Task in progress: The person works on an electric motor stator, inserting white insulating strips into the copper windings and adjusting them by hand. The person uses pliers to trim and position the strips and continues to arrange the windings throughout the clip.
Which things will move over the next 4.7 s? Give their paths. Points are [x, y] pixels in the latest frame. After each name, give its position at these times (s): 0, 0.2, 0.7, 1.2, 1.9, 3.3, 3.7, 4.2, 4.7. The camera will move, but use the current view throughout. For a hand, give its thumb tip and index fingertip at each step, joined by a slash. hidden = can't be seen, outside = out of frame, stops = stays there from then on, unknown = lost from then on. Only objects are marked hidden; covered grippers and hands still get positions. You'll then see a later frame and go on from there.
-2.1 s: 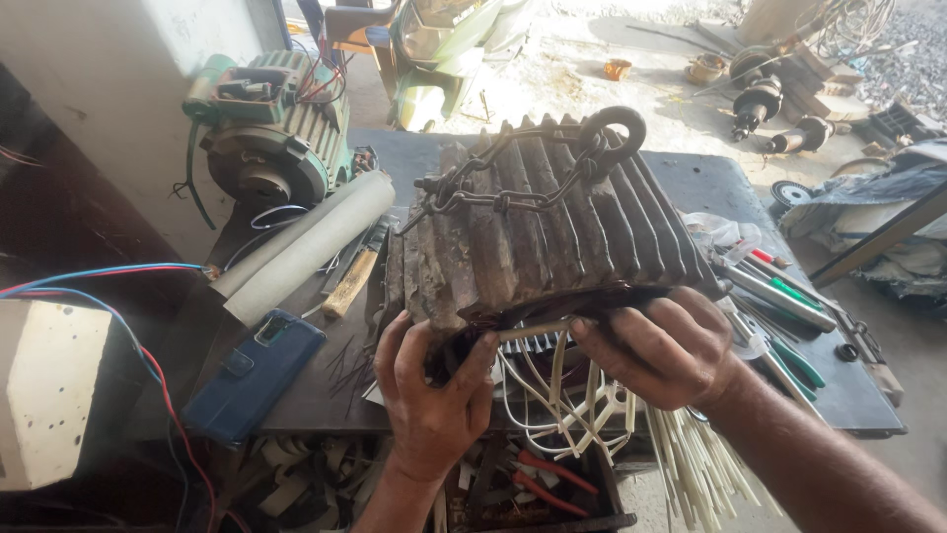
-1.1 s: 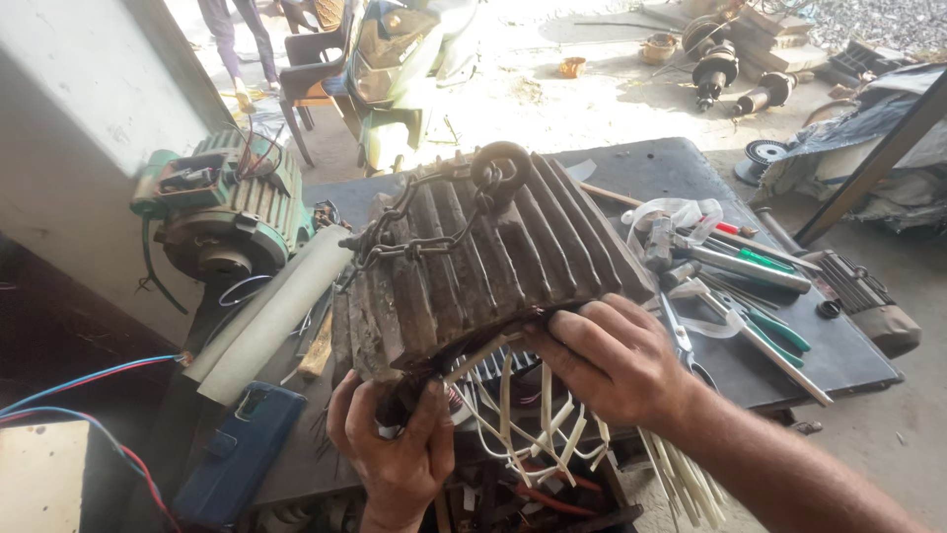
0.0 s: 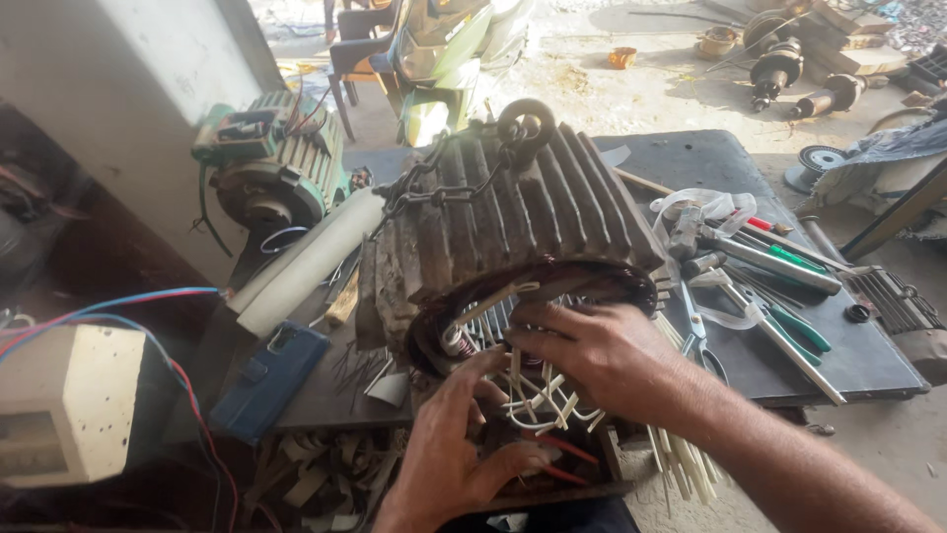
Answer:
cream insulating sleeve on wire lead: [515, 366] [514, 361] [500, 372] [506, 354] [494, 329] [480, 331] [484, 351] [483, 362] [510, 329]
left hand: [540, 458]/[491, 352] [530, 437]/[502, 356] [523, 397]/[505, 348] [510, 381]/[506, 357] [483, 343]/[483, 349] [483, 353]/[476, 353] [468, 380]/[468, 358] [459, 376]/[461, 354] [490, 333]/[436, 328]
right hand: [558, 361]/[512, 333] [555, 350]/[508, 331] [528, 342]/[501, 325] [536, 329]/[519, 303] [521, 329]/[505, 302] [511, 352]/[491, 322] [513, 365]/[482, 334] [513, 356]/[492, 329] [537, 329]/[524, 312]

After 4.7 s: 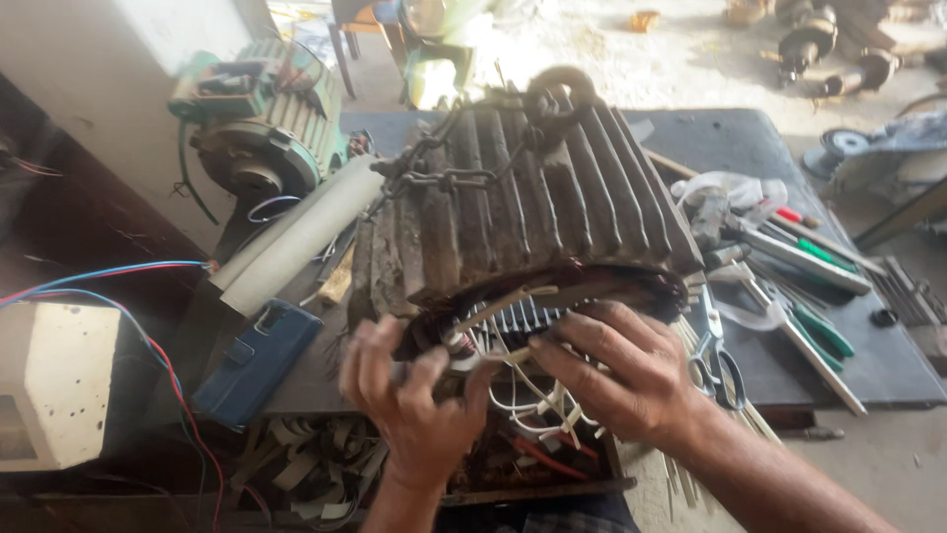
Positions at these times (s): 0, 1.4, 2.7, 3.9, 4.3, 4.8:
cream insulating sleeve on wire lead: [518, 355] [561, 303] [547, 301] [558, 303] stops
cream insulating sleeve on wire lead: hidden [559, 358] [559, 358] [552, 377] [561, 363] [549, 363]
left hand: [495, 357]/[435, 352] [482, 309]/[490, 302] [504, 333]/[518, 315] [549, 440]/[536, 385] [553, 433]/[538, 398] [543, 401]/[534, 378]
right hand: [550, 357]/[537, 340] [592, 330]/[590, 321] [581, 303]/[581, 303] [579, 379]/[548, 344] [575, 375]/[548, 362] [590, 355]/[559, 335]

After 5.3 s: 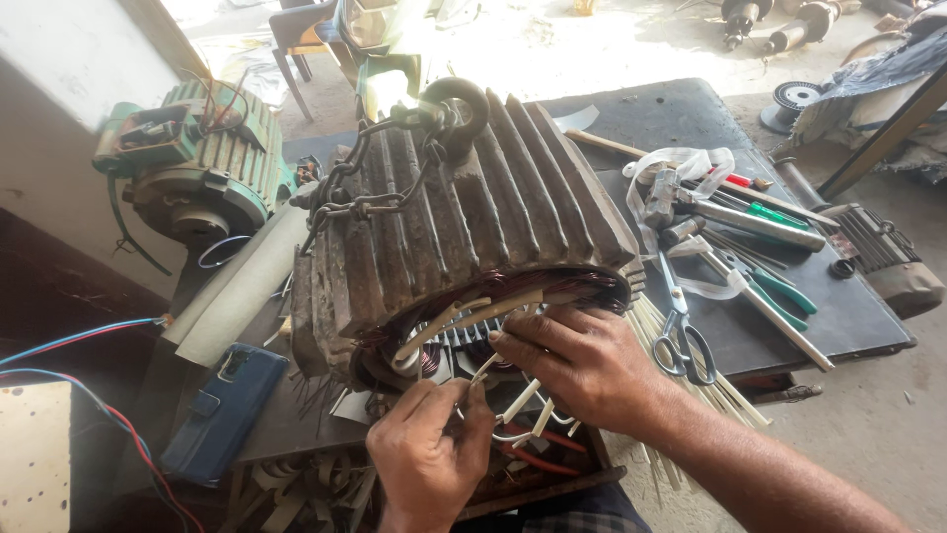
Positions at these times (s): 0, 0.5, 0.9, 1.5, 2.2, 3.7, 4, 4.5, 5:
cream insulating sleeve on wire lead: [485, 366] [481, 377] [475, 386] [481, 399] [533, 376] [524, 309] [520, 312] [525, 315] [532, 307]
left hand: [477, 387]/[469, 388] [468, 401]/[459, 387] [467, 409]/[460, 390] [464, 418]/[463, 402] [454, 380]/[464, 338] [480, 319]/[482, 311] [478, 325]/[481, 311] [478, 327]/[481, 315] [471, 320]/[481, 307]
right hand: [524, 363]/[499, 335] [501, 362]/[484, 339] [510, 379]/[484, 359] [503, 406]/[483, 381] [540, 382]/[549, 356] [562, 311]/[585, 296] [548, 304]/[583, 284] [562, 287]/[581, 281] [578, 310]/[596, 297]

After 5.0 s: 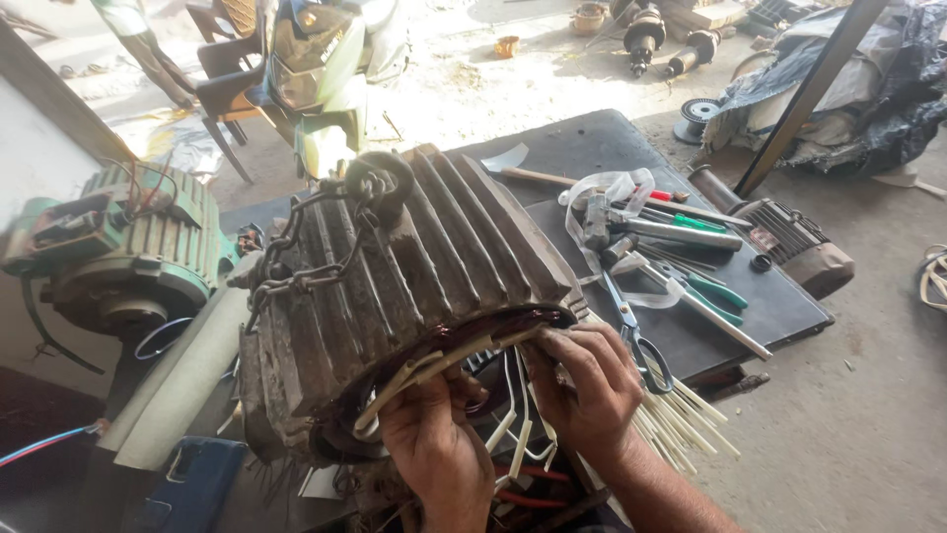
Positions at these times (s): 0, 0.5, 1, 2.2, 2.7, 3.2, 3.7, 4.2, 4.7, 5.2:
cream insulating sleeve on wire lead: [485, 345] [492, 342] [510, 328] stops
cream insulating sleeve on wire lead: hidden hidden [537, 414] [537, 414] [554, 405] [554, 403] [542, 402] [529, 410] [528, 414] [531, 422]
left hand: [426, 368]/[435, 353] [423, 377]/[439, 367] [449, 494]/[429, 461] outside/[531, 512] [555, 410]/[536, 377] [553, 400]/[532, 370] [574, 464]/[528, 424] [529, 443]/[523, 432] [527, 446]/[519, 419] [528, 449]/[516, 420]
right hand: [531, 342]/[545, 328] [541, 355]/[542, 331] [592, 429]/[591, 416] [567, 440]/[564, 419] [564, 464]/[538, 437] [565, 441]/[540, 414] [540, 401]/[526, 396] [533, 414]/[535, 411] [528, 414]/[514, 404] [535, 425]/[525, 418]

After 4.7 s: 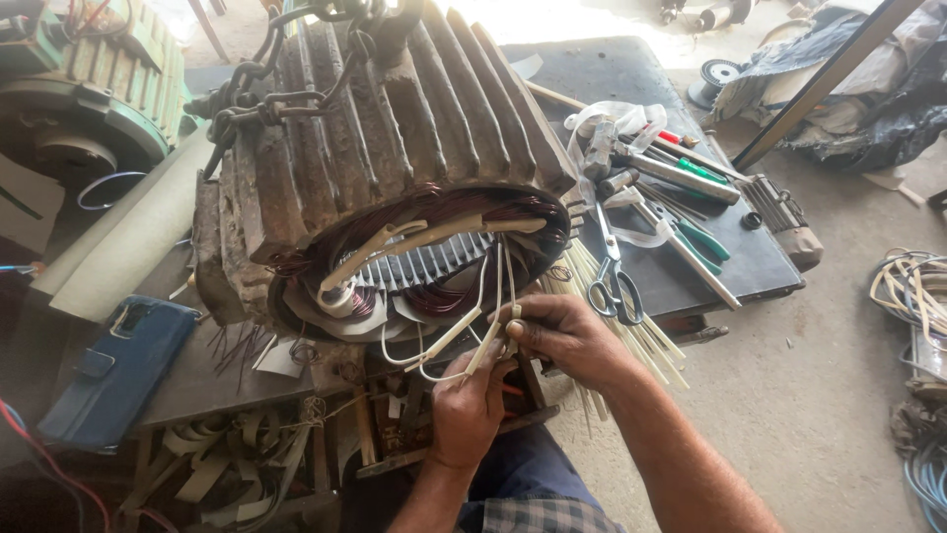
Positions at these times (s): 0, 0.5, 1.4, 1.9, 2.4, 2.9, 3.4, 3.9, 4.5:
cream insulating sleeve on wire lead: [513, 326] [515, 334] [514, 329] [519, 328] [522, 326] [520, 323] [521, 329] [519, 289] [534, 293]
left hand: [503, 360]/[501, 332] [505, 363]/[499, 333] [520, 350]/[514, 332] [519, 345]/[515, 330] [526, 342]/[518, 336] [518, 344]/[515, 319] [517, 340]/[509, 330] [501, 329]/[482, 309] [494, 310]/[462, 289]
right hand: [512, 329]/[498, 319] [516, 341]/[506, 334] [515, 309]/[504, 307] [521, 302]/[509, 300] [528, 298]/[517, 299] [534, 302]/[521, 301] [534, 334]/[522, 315] [545, 280]/[546, 268] [539, 302]/[553, 267]

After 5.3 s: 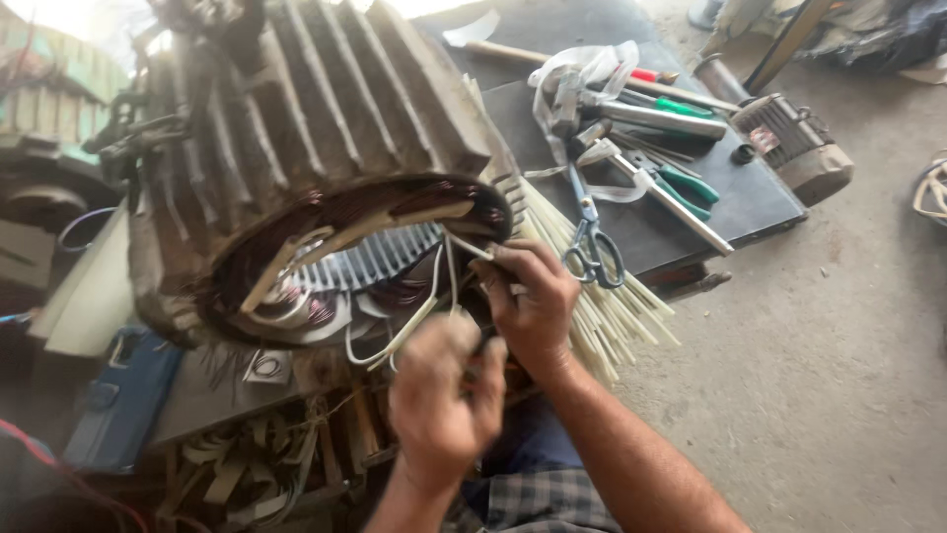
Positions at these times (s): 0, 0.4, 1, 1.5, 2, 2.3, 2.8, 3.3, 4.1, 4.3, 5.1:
cream insulating sleeve on wire lead: [476, 272] [476, 272] [469, 259] [462, 254] [449, 253] [452, 253] [451, 250] [467, 260] stops
left hand: [510, 359]/[475, 328] [478, 259]/[425, 236] [446, 244]/[425, 230] [423, 233]/[414, 223] [411, 223]/[410, 216] [416, 225]/[420, 220] [413, 213]/[408, 203] [400, 402]/[383, 383] [401, 390]/[393, 380] [399, 388]/[392, 379] [400, 388]/[374, 368]
right hand: [478, 273]/[492, 262] [487, 272]/[484, 261] [474, 250]/[477, 237] [475, 251]/[459, 228] [473, 275]/[443, 230] [481, 278]/[453, 227] [475, 265]/[456, 222] [474, 369]/[469, 350] [420, 358]/[421, 349] [406, 358]/[412, 350] [409, 365]/[415, 351]

